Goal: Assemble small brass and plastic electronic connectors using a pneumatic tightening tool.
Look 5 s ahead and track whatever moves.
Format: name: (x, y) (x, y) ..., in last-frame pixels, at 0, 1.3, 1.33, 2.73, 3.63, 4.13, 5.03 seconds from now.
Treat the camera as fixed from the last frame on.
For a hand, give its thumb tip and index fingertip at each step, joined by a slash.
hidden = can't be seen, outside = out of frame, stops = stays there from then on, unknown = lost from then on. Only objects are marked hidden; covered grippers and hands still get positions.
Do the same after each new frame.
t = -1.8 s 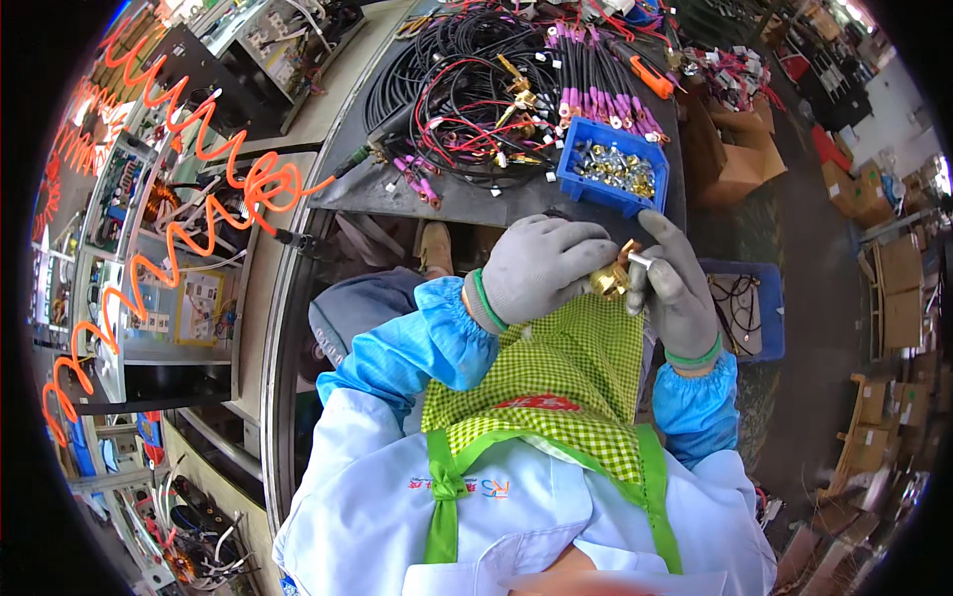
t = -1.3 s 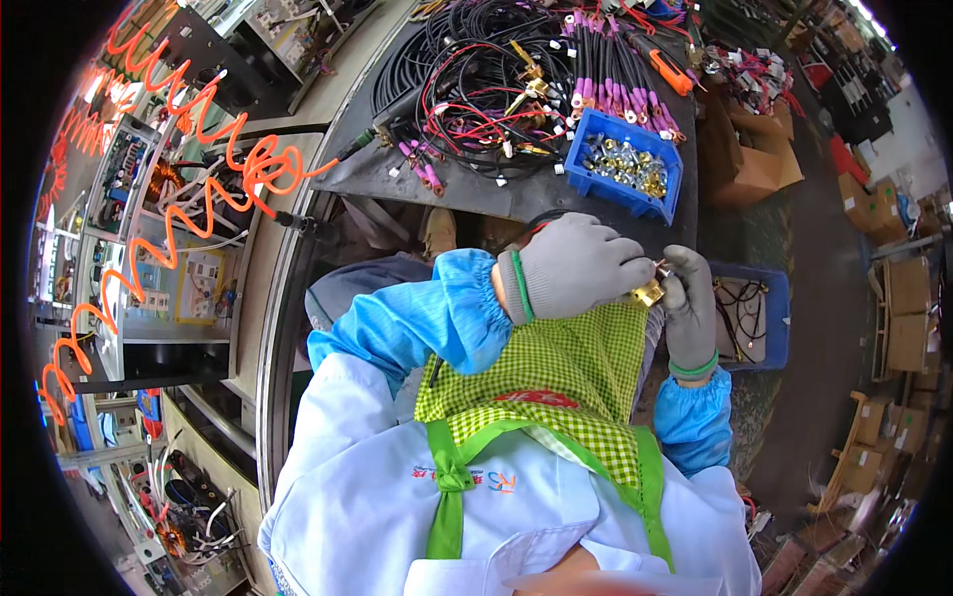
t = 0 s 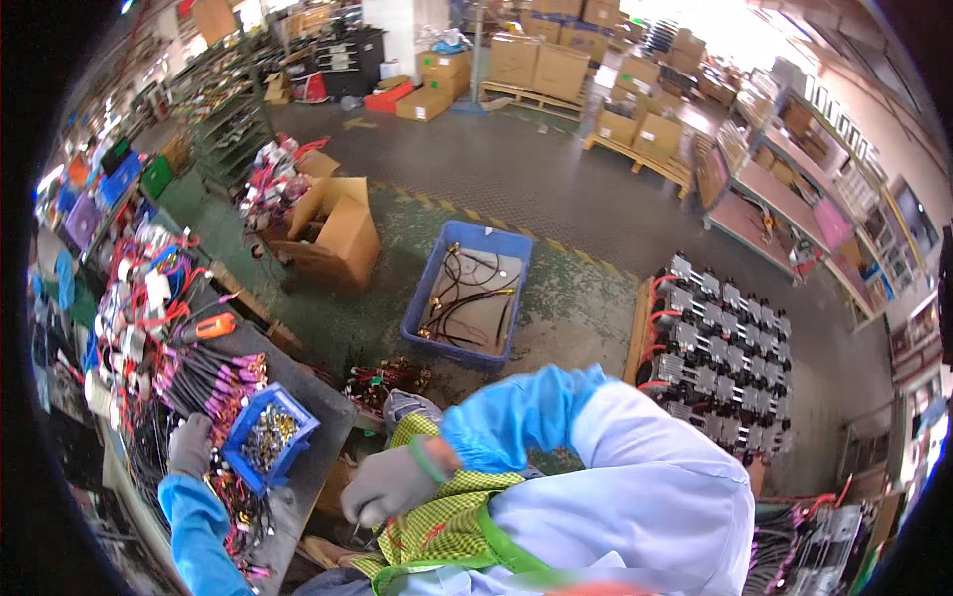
brass connector with red and black leads: hidden (353, 524) (355, 524) (437, 493) (414, 479) (418, 486) (421, 485)
short black cable with pink ends: hidden (328, 553) (329, 552) (389, 499) (364, 486) (368, 491) (371, 491)
silver bolt: hidden (325, 517) (327, 516) (413, 487) (392, 473) stops
left hand: (205, 441)/(205, 425) (338, 543)/(321, 532) (339, 542)/(320, 530) (362, 491)/(346, 466) (233, 420)/(231, 411) (278, 443)/(276, 429) (272, 407)/(270, 406)
right hand: (371, 527)/(357, 522) (315, 504)/(325, 510) (315, 503)/(325, 509) (403, 473)/(407, 484) (380, 452)/(382, 464) (381, 461)/(387, 472) (387, 460)/(389, 471)

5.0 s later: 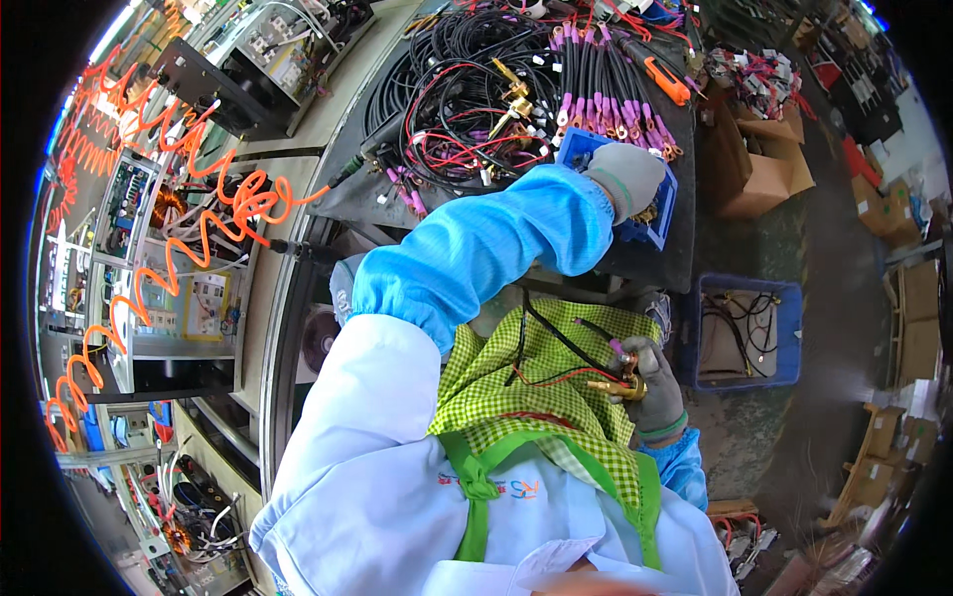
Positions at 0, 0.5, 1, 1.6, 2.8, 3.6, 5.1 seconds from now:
brass connector with red and black leads: (625, 387) (631, 379) (611, 356) (609, 364) (603, 357) stops
silver bolt: (630, 361) (636, 352) hidden hidden (609, 332) hidden hidden
small metal nut: hidden (650, 157) hidden hidden (580, 284) (601, 325) (595, 325)
left hand: (643, 186)/(638, 182) (646, 180)/(636, 175) (610, 320)/(603, 307) (599, 335)/(600, 318) (577, 292)/(591, 288) (582, 330)/(578, 322) (584, 319)/(599, 306)
right hand: (652, 349)/(627, 346) (662, 342)/(637, 335) (643, 318)/(618, 308) (634, 329)/(609, 318) (626, 322)/(606, 317) (620, 320)/(603, 315) (618, 324)/(605, 319)

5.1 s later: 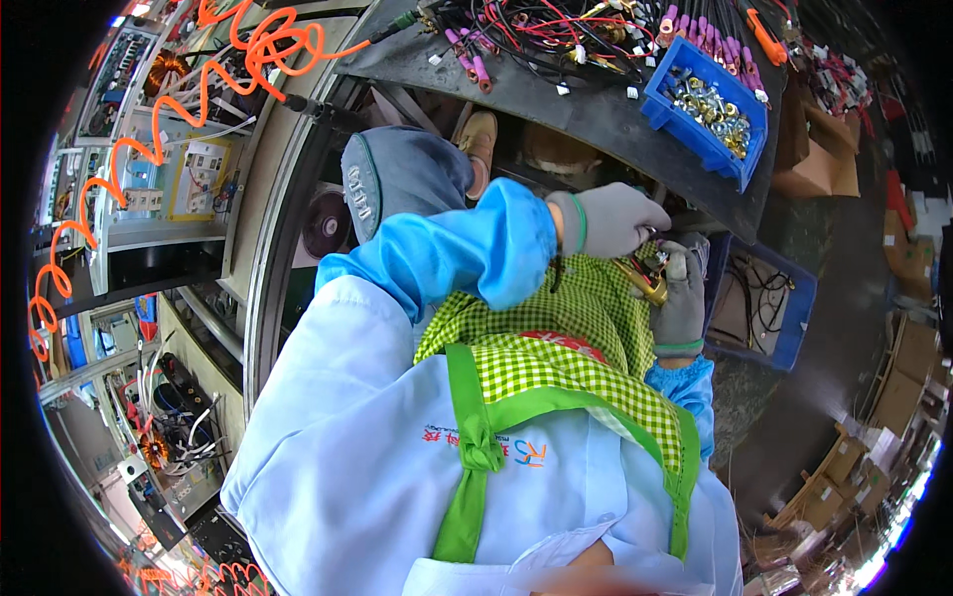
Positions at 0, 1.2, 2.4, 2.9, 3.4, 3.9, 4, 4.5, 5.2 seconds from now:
brass connector with red and black leads: (649, 286) (637, 285) (627, 285) (618, 288) (614, 294) (633, 272) (624, 264) (518, 190) (485, 150)
short black cable with pink ends: hidden hidden hidden hidden hidden (591, 215) (591, 205) (500, 124) hidden
silver bolt: hidden hidden hidden hidden hidden hidden hidden (542, 174) (503, 133)
small metal nut: (655, 249) hidden hidden hidden hidden hidden (636, 235) (541, 167) (504, 125)
left hand: (646, 238)/(662, 229) (644, 263)/(646, 246) (631, 267)/(629, 247) (627, 267)/(629, 252) (622, 269)/(628, 253) (611, 300)/(633, 266) (601, 287)/(612, 253) (518, 151)/(551, 149) (482, 108)/(516, 113)
right hand: (683, 254)/(664, 245) (663, 256)/(649, 256) (657, 258)/(642, 257) (623, 282)/(633, 271) (618, 284)/(621, 273) (647, 261)/(635, 252) (627, 262)/(634, 242) (594, 132)/(598, 98) outside

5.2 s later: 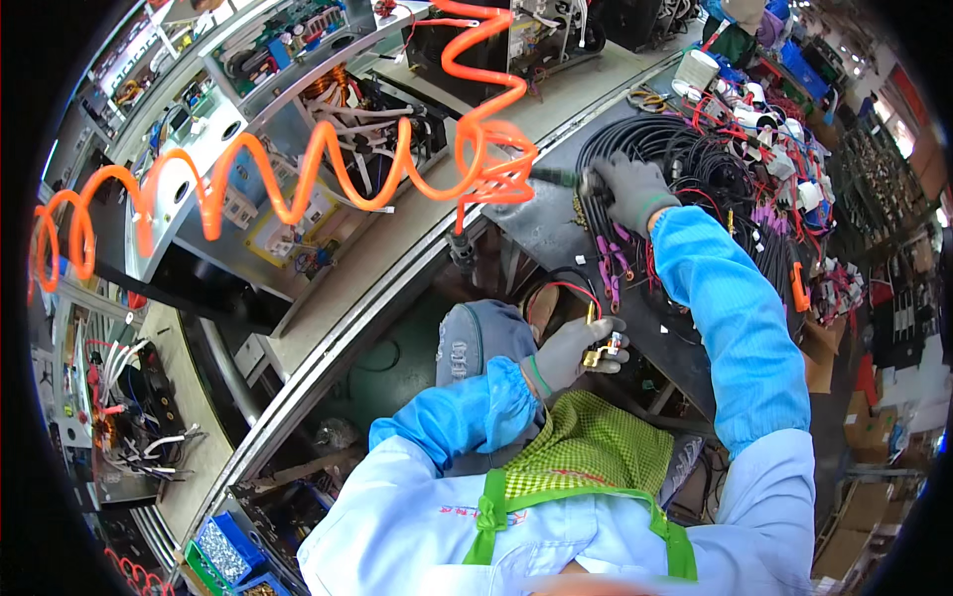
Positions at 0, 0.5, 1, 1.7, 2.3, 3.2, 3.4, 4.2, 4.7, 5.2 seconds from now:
brass connector with red and black leads: (593, 355) (584, 340) (570, 319) (661, 403) (590, 459) (546, 420) (553, 408) (547, 404) (544, 407) (548, 412)
pneumatic ratchet wrench: (608, 185) (682, 122) (781, 155) (677, 297) (648, 395) (693, 339) (672, 333) (644, 343) stops
silver bolt: (612, 347) (601, 331) (587, 306) hidden hidden (572, 408) hidden hidden hidden hidden
small metal nut: (615, 341) (603, 326) (589, 301) hidden hidden (574, 402) hidden hidden hidden hidden
left hand: (608, 324)/(623, 331) (592, 310)/(604, 316) (572, 290)/(590, 296) (702, 395)/(701, 377) (627, 468)/(625, 456) (564, 368)/(588, 379) (567, 354)/(591, 360) (560, 349)/(581, 365) (559, 352)/(580, 361) (566, 360)/(584, 358)
right hand: (619, 205)/(601, 169) (687, 133)/(665, 91) (794, 181)/(767, 121) (659, 298)/(682, 250) (655, 378)/(632, 374) (705, 367)/(698, 327) (679, 357)/(671, 318) (653, 359)/(641, 324) (649, 358)/(639, 321) (646, 364)/(640, 329)

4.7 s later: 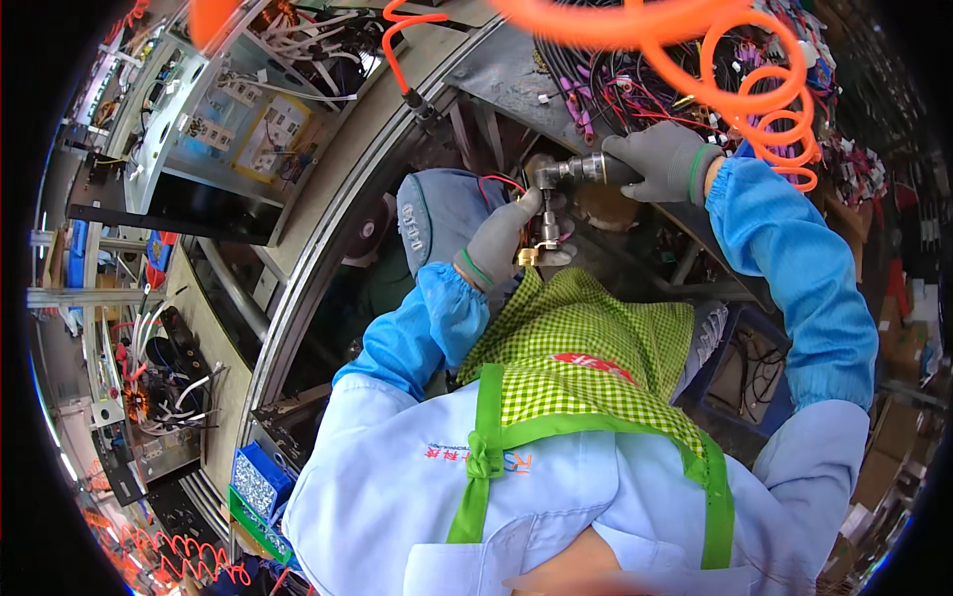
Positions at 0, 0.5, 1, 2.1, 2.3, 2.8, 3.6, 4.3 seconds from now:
brass connector with red and black leads: (529, 253) (533, 259) (530, 257) (461, 296) (466, 321) (449, 308) (446, 271) (429, 288)
pneumatic ratchet wrench: (618, 168) (617, 171) (613, 168) (368, 117) (295, 200) (328, 173) (330, 172) (260, 178)
silver bolt: hidden hidden hidden (485, 277) (487, 306) (466, 291) (466, 253) (455, 267)
small metal nut: hidden hidden hidden (484, 272) (488, 302) (466, 288) (466, 249) (455, 261)
left hand: (531, 189)/(560, 202) (539, 196)/(564, 198) (530, 192)/(556, 198) (450, 232)/(501, 242) (459, 265)/(505, 273) (446, 257)/(491, 263) (441, 220)/(488, 241) (416, 215)/(481, 225)
right hand: (635, 190)/(616, 152) (632, 195)/(618, 159) (632, 186)/(614, 155) (417, 130)/(416, 88) (320, 197)/(309, 176) (351, 176)/(341, 155) (343, 181)/(339, 156) (391, 219)/(349, 157)

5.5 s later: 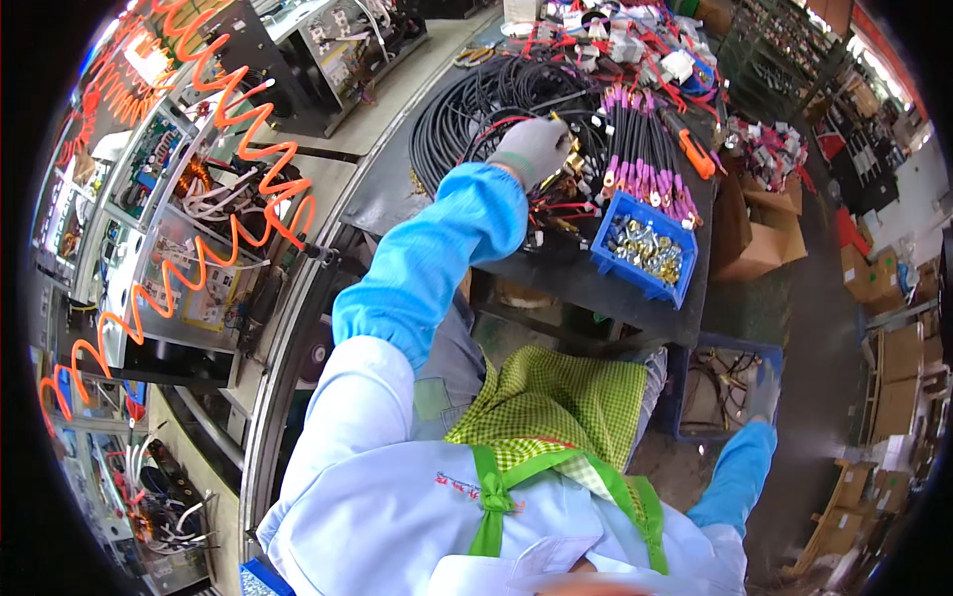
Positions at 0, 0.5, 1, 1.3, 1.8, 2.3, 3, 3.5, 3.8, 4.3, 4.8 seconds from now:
brass connector with red and black leads: (566, 139) (575, 145) (580, 150) (586, 154) (602, 167) (574, 285) (548, 293) (570, 352) (581, 361) (615, 418) (614, 426)
silver bolt: hidden hidden hidden hidden hidden hidden (607, 299) (588, 334) (598, 341) hidden hidden
left hand: (567, 142)/(563, 134) (554, 133)/(558, 126) outside unknown
right hand: (754, 374)/(766, 361) (665, 259)/(660, 238) (655, 251)/(647, 236) (665, 240)/(657, 223) (675, 239)/(673, 223) (641, 243)/(638, 222) (615, 306)/(611, 292) (592, 345)/(597, 316) (597, 353)/(594, 328) (633, 397)/(626, 378) (630, 410)/(622, 394)

